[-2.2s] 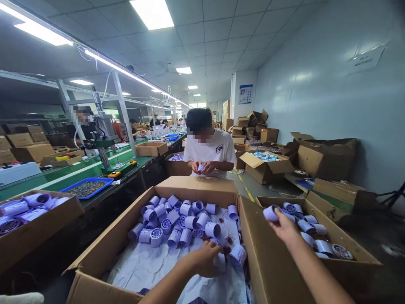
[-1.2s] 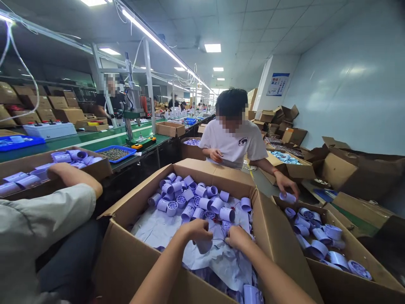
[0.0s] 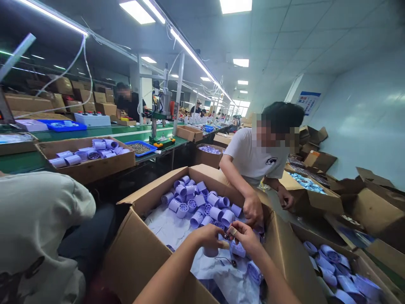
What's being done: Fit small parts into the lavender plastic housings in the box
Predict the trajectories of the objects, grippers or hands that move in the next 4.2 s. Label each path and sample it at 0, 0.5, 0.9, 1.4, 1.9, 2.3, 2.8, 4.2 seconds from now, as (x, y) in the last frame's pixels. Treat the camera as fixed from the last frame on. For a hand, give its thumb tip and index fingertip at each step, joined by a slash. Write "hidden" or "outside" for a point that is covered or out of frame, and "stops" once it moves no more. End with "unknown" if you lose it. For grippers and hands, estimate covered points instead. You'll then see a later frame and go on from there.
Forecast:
lavender plastic housing: (211, 248) (215, 238) (216, 238) (217, 244) (214, 223) (213, 213) (217, 221) (219, 224)
small wired electronic part: (228, 234) (230, 224) (231, 224) (223, 223) (235, 227) (239, 227) (236, 230) (222, 225)
left hand: (227, 247)/(226, 241) (226, 227)/(226, 230) (227, 222)/(226, 228) (224, 218)/(228, 234) (213, 202)/(217, 215) (220, 225)/(215, 205) (215, 230)/(225, 215) (214, 232)/(226, 219)
right hand: (228, 224)/(228, 231) (231, 216)/(230, 220) (233, 217)/(231, 219) (221, 223)/(218, 219) (248, 217)/(241, 217) (257, 223)/(250, 225) (246, 226)/(239, 230) (221, 227)/(219, 229)

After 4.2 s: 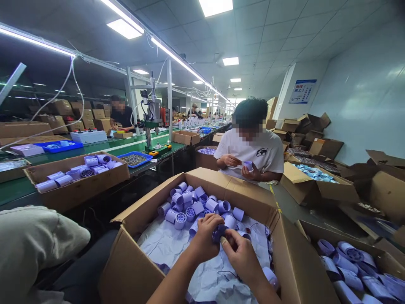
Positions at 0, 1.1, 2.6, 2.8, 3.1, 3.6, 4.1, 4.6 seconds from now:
lavender plastic housing: (219, 234) (223, 243) hidden hidden hidden hidden hidden hidden
lavender plastic housing: hidden hidden (215, 226) (210, 232) (217, 234) (213, 251) (211, 249) (211, 242)
small wired electronic part: hidden hidden hidden hidden hidden (230, 228) (227, 230) (232, 237)
left hand: (214, 243)/(226, 227) (215, 255)/(230, 242) (219, 233)/(215, 232) (215, 228)/(208, 230) (221, 251)/(218, 233) (220, 262)/(230, 242) (219, 260)/(225, 241) (216, 257)/(220, 243)
right hand: (220, 238)/(219, 239) (226, 243)/(220, 229) (236, 254)/(239, 254) unknown

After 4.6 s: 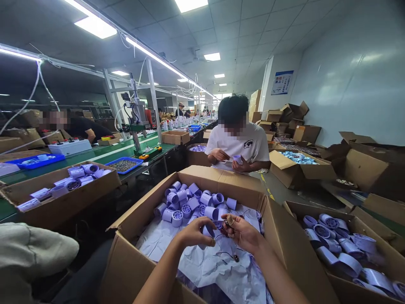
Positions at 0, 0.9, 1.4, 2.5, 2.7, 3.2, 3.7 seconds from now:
lavender plastic housing: (208, 233) (204, 215) (207, 220) (211, 227) (211, 230) (216, 237) (214, 235)
small wired electronic part: (225, 225) (226, 232) (221, 234) (213, 225) (213, 228) (218, 233) (216, 232)
left hand: (213, 246)/(216, 233) (214, 226)/(209, 205) (215, 234)/(214, 211) (214, 238)/(222, 218) (214, 239)/(222, 220) (211, 249)/(226, 233) (211, 245)/(223, 226)
right hand: (226, 218)/(222, 218) (230, 231)/(225, 228) (220, 230)/(218, 230) (216, 226)/(209, 225) (215, 226)/(210, 227) (214, 236)/(212, 223) (213, 234)/(212, 218)

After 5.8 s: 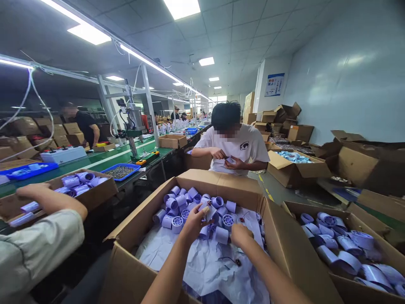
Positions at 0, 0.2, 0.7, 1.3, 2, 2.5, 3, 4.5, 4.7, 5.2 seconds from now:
lavender plastic housing: (206, 211) (212, 216) (213, 218) (213, 219) (205, 212) (211, 221) (215, 224) (222, 224) stops
small wired electronic part: hidden (225, 217) (226, 230) (231, 233) (237, 229) (229, 235) (227, 235) (223, 224) (223, 223) (222, 221)
left hand: (209, 208)/(207, 204) (214, 211)/(211, 205) (220, 228)/(215, 208) (220, 228)/(218, 208) (214, 221)/(206, 203) (210, 230)/(217, 212) (212, 233)/(222, 216) (219, 230)/(228, 218) stops
right hand: (224, 227)/(226, 228) (222, 214)/(218, 215) (221, 225)/(221, 223) (234, 230)/(230, 229) (234, 224)/(232, 223) (227, 234)/(226, 233) (225, 234)/(223, 232) (222, 225)/(219, 225) (220, 225)/(218, 227) (226, 222)/(220, 221)

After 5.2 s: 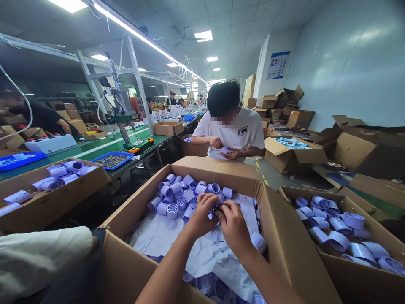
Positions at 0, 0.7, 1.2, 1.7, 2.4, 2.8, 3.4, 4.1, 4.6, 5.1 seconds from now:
lavender plastic housing: (215, 209) (217, 213) (218, 213) (220, 220) (219, 218) (218, 219) (216, 214) hidden hidden hidden
lavender plastic housing: hidden hidden hidden hidden hidden hidden hidden hidden (208, 209) (215, 224)
small wired electronic part: (216, 208) (219, 210) (220, 213) (221, 219) (219, 218) (219, 218) (217, 212) hidden hidden hidden
left hand: (214, 216)/(221, 203) (218, 220)/(223, 205) (219, 222)/(223, 204) (214, 229)/(229, 218) (216, 225)/(225, 215) (214, 229)/(224, 219) (214, 222)/(221, 211) (215, 225)/(218, 225) (212, 209)/(208, 203) (216, 225)/(225, 203)
right hand: (221, 209)/(215, 208) (223, 209)/(218, 209) (220, 211)/(221, 204) (225, 217)/(222, 214) (221, 218)/(217, 208) (221, 220)/(219, 213) (213, 216)/(212, 201) (250, 214)/(255, 216) (223, 233)/(227, 233) (227, 208)/(223, 203)

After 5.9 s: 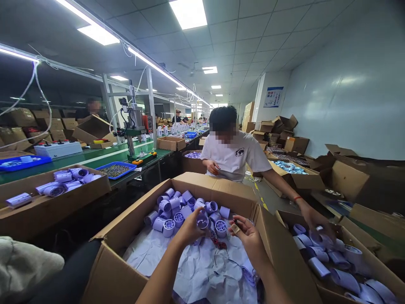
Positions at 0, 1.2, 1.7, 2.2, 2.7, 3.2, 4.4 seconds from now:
lavender plastic housing: (202, 220) (208, 225) (218, 231) (217, 230) (221, 238) (219, 238) (282, 211)
small wired electronic part: (232, 224) (221, 231) (221, 229) (218, 227) (222, 236) (220, 236) hidden
left hand: (207, 234)/(204, 210) (209, 230)/(212, 218) (212, 233)/(220, 224) (214, 230)/(220, 223) (224, 243)/(227, 232) (219, 241)/(226, 234) (205, 235)/(209, 217)
right hand: (232, 225)/(232, 219) (220, 233)/(216, 225) (223, 230)/(217, 230) (220, 230)/(216, 229) (226, 237)/(223, 227) (225, 242)/(216, 226) (265, 203)/(265, 212)

